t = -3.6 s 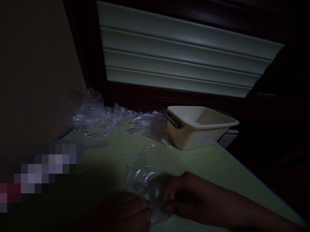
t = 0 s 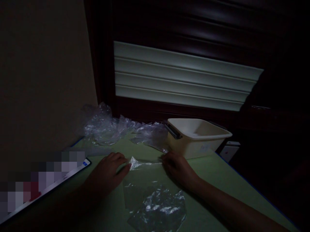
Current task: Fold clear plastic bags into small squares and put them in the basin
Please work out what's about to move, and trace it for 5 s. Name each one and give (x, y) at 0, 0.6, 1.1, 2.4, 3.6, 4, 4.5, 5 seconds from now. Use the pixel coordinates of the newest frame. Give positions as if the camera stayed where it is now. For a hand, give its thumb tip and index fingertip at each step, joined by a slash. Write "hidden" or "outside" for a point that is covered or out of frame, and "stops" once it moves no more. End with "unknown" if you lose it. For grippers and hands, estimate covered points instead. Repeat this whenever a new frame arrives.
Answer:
clear plastic bag: (154, 197) (151, 199) (155, 201) (150, 204) (150, 192) (150, 193) (152, 193) (152, 196)
left hand: (128, 165)/(129, 166) (129, 168)/(128, 173) (125, 173)/(127, 176) (124, 184)/(125, 189) (128, 174)/(128, 173) (127, 174)/(127, 175) (126, 176)/(129, 175) (127, 178)/(129, 185)
right hand: (165, 161)/(162, 164) (161, 170)/(161, 159) (166, 168)/(164, 166) (150, 181)/(141, 181) (164, 167)/(168, 169) (165, 176)/(165, 173) (167, 172)/(165, 173) (171, 169)/(163, 165)

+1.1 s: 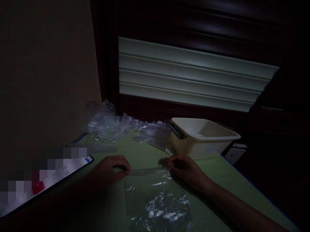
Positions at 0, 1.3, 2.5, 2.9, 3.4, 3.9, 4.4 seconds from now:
clear plastic bag: (156, 201) (152, 204) (151, 192) (151, 193) (153, 193) (153, 196) (148, 199)
left hand: (127, 171)/(128, 174) (125, 182)/(127, 187) (130, 172)/(129, 171) (129, 172)/(129, 173) (128, 174)/(131, 173) (128, 176)/(130, 183) (129, 179)/(131, 185)
right hand: (168, 168)/(167, 166) (151, 181)/(142, 180) (166, 167)/(170, 170) (167, 177)/(168, 173) (169, 172)/(168, 174) (174, 169)/(166, 165) outside/(143, 193)

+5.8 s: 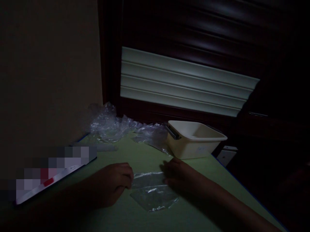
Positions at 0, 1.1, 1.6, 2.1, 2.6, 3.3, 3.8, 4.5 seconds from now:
clear plastic bag: (153, 190) (152, 186) (151, 186) (143, 187) (142, 186) (138, 185) (140, 182) (137, 189)
left hand: (122, 184)/(129, 195) (132, 183)/(138, 173) (129, 180)/(135, 179) (130, 179)/(133, 183) (119, 207)/(137, 188) (117, 213)/(131, 192) (118, 209)/(130, 191) (114, 224)/(132, 212)
right hand: (167, 181)/(163, 173) (168, 184)/(159, 171) (170, 182)/(165, 179) (151, 213)/(143, 190) (152, 219)/(143, 194) (135, 222)/(141, 182) (159, 199)/(151, 182) (148, 203)/(138, 199)

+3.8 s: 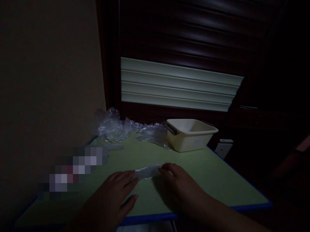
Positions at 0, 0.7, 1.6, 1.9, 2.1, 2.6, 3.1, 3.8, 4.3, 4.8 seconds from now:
clear plastic bag: (148, 172) (146, 177) (153, 167) (153, 166) (153, 165) (153, 164) (153, 166) stops
left hand: (132, 194)/(141, 180) (131, 203)/(145, 193) (143, 178)/(153, 181) (144, 175)/(153, 176) (146, 177)/(152, 177) (146, 175)/(152, 177) (144, 172)/(150, 161) (144, 172)/(152, 166) (146, 173)/(151, 177) (136, 176)/(150, 166)
right hand: (165, 183)/(157, 171) (156, 186)/(148, 185) (162, 174)/(156, 173) (162, 169)/(157, 174) (163, 170)/(159, 173) (160, 176)/(158, 177) (159, 172)/(166, 170) (159, 176)/(153, 176) (161, 174)/(155, 173) (159, 173)/(156, 176)

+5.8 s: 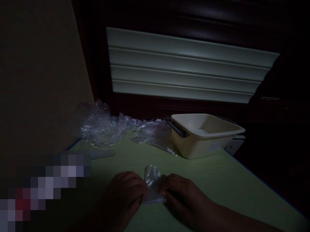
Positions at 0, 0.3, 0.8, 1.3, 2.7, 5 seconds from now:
clear plastic bag: (153, 186) (153, 184) (151, 195) (144, 208) (144, 190) (203, 133)
left hand: (137, 193)/(149, 199) (138, 191)/(147, 193) (136, 193)/(139, 194) (132, 195)/(138, 198) unknown
right hand: (166, 196)/(158, 201) (161, 207)/(154, 200) (163, 200)/(164, 201) (157, 223)/(146, 213) (149, 183)/(153, 184) (197, 126)/(196, 124)

